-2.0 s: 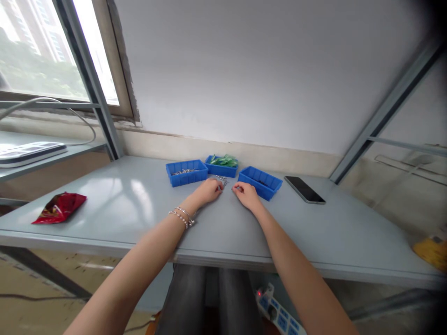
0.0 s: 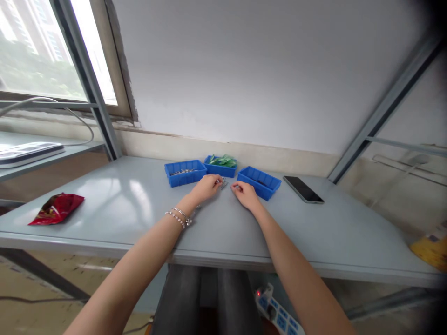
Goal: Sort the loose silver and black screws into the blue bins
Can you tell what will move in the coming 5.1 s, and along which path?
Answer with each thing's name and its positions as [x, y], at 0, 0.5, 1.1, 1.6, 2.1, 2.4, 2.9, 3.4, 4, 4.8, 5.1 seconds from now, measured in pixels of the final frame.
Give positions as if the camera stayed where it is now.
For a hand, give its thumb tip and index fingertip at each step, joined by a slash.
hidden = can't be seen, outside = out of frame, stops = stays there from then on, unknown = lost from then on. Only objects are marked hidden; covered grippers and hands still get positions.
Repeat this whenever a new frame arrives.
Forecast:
left hand: [220, 184]/[223, 185] [224, 188]/[227, 187] [225, 188]/[224, 190] [190, 169]/[188, 169] [189, 169]/[190, 171] [201, 172]/[203, 171] [219, 186]/[220, 179] [227, 194]/[229, 190] [219, 181]/[221, 179] [207, 174]/[212, 173] [208, 175]/[212, 173]
right hand: [232, 188]/[231, 189] [233, 186]/[231, 192] [233, 187]/[231, 189] [234, 187]/[233, 188] [234, 189]/[232, 190] [233, 189]/[231, 191] [233, 190]/[231, 192] [232, 190]/[230, 192] [225, 186]/[222, 179] [216, 183]/[214, 181] [214, 191]/[210, 191]

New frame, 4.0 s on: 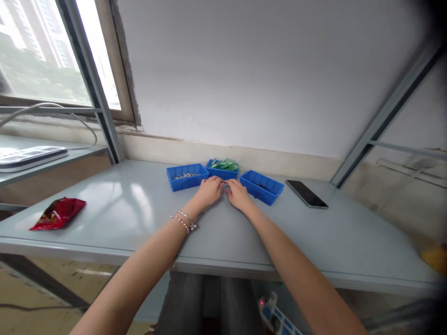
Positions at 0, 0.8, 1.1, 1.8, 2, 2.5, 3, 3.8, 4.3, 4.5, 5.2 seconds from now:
left hand: [221, 185]/[224, 183] [210, 178]/[214, 177] [210, 179]/[215, 177] [207, 176]/[210, 173] [208, 179]/[212, 177] [215, 190]/[218, 191] [217, 192]/[222, 192] [217, 192]/[223, 192] [226, 188]/[227, 190] [228, 190]/[227, 194] [225, 189]/[226, 189]
right hand: [228, 190]/[224, 183] [218, 187]/[216, 185] [216, 196]/[212, 195] [193, 214]/[196, 209] [205, 204]/[207, 201] [255, 191]/[253, 192] [256, 194]/[252, 194] [255, 197]/[252, 199] [230, 193]/[229, 193] stops

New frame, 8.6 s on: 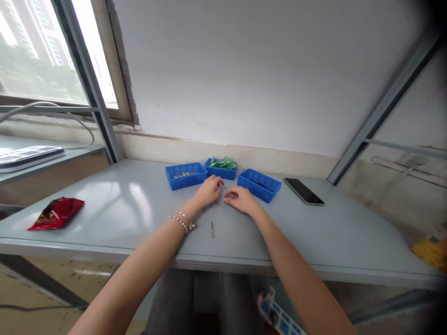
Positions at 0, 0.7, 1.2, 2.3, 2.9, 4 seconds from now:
left hand: [219, 188]/[223, 186] [225, 186]/[225, 188] [228, 191]/[228, 190] [227, 191]/[227, 189] [225, 187]/[225, 187] [218, 188]/[221, 182]
right hand: [226, 199]/[226, 197] [233, 190]/[233, 190] [232, 190]/[232, 191] [231, 188]/[230, 192] [233, 186]/[232, 188] [218, 206]/[218, 204]

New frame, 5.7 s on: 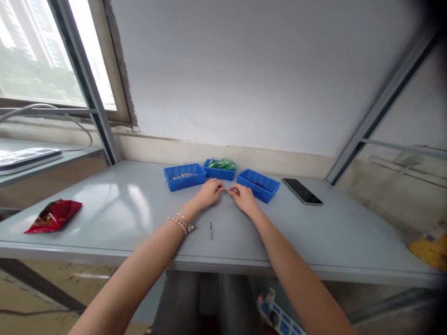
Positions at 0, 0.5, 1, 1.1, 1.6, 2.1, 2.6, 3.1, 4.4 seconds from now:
bunch of silver screws: [226, 191] [227, 189] [227, 190] [227, 190] [225, 189] [226, 191] [217, 177] hidden hidden
left hand: [223, 188]/[224, 191] [224, 187]/[224, 189] [225, 190]/[225, 190] [224, 189]/[225, 190] [223, 189]/[224, 189] [224, 189]/[224, 189] [213, 177]/[214, 177] [186, 171]/[184, 171] [219, 186]/[219, 188]

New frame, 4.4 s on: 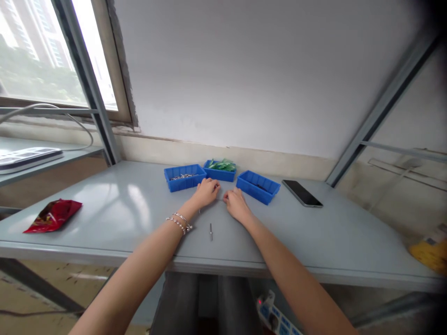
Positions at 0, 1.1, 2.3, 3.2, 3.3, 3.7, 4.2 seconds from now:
left hand: [219, 187]/[219, 189] [223, 192]/[224, 195] [223, 192]/[223, 193] [188, 174]/[184, 171] [190, 174]/[186, 172] [193, 175]/[188, 174] [194, 175]/[189, 174]
right hand: [226, 200]/[224, 199] [229, 194]/[228, 193] [230, 193]/[228, 193] [215, 203]/[215, 199] [204, 214]/[205, 206] [197, 227]/[198, 221] [206, 208]/[212, 208]

